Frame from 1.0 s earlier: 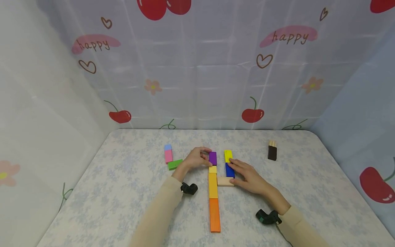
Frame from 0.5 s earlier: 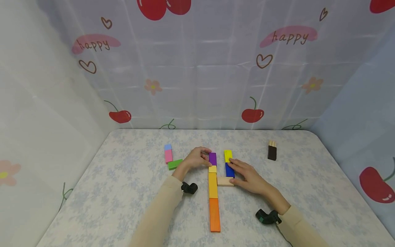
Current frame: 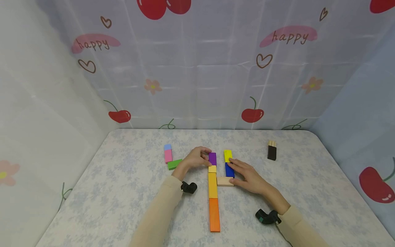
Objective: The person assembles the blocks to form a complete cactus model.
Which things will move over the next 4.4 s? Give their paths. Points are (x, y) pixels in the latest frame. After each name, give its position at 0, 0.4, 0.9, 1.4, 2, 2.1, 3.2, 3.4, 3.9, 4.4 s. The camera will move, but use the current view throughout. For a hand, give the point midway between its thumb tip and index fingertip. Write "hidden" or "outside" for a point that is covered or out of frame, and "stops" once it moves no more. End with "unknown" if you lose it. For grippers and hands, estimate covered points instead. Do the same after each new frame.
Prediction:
left hand: (214, 158) (214, 157) (213, 158) (213, 157) (215, 166) (216, 170) (215, 178) unknown

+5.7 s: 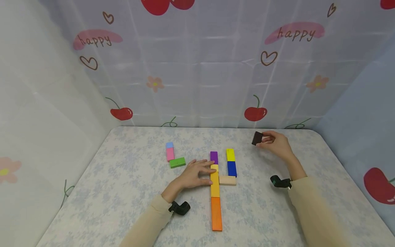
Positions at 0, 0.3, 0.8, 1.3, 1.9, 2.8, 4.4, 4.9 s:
dark brown block: (257, 139) (238, 133) (218, 137) (214, 144) stops
right hand: (261, 138) (241, 134) (222, 137) (217, 143) (217, 145) (217, 145) (278, 137) (278, 142)

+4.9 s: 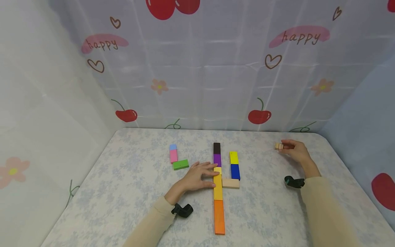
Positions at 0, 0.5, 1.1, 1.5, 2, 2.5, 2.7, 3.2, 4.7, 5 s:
small ridged wooden block: (279, 146) (279, 146) (267, 137) (242, 129) (219, 129) (216, 135) (216, 136) (216, 139) stops
right hand: (282, 145) (282, 147) (270, 137) (246, 129) (223, 129) (220, 135) (219, 136) (220, 138) (226, 135) (234, 139)

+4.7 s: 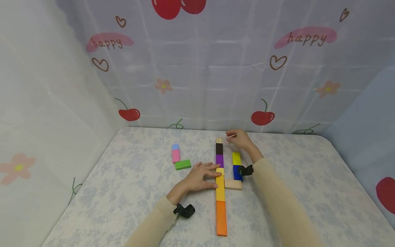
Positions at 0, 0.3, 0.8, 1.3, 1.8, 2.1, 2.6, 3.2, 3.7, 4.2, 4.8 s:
green block: (183, 165) (183, 165) (183, 165) (183, 165) (183, 165) (183, 165) (183, 165) (184, 165) (184, 165) (183, 164) (192, 159)
right hand: (229, 136) (236, 140) (241, 160) (237, 174) (237, 177) stops

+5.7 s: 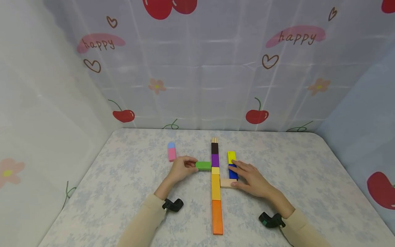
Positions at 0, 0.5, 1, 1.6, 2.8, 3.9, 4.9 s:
left hand: (199, 166) (199, 167) (200, 167) (200, 168) (174, 149) (174, 154) (174, 154)

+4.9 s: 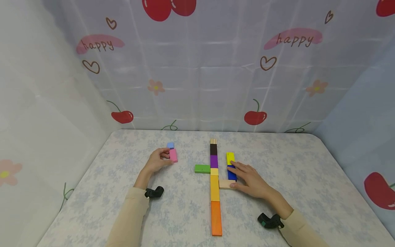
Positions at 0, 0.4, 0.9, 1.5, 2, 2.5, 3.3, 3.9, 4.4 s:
pink block: (173, 156) (173, 155) (180, 153) (192, 153) (195, 156) (195, 157) stops
left hand: (173, 155) (173, 155) (180, 152) (192, 153) (195, 156) (195, 157) stops

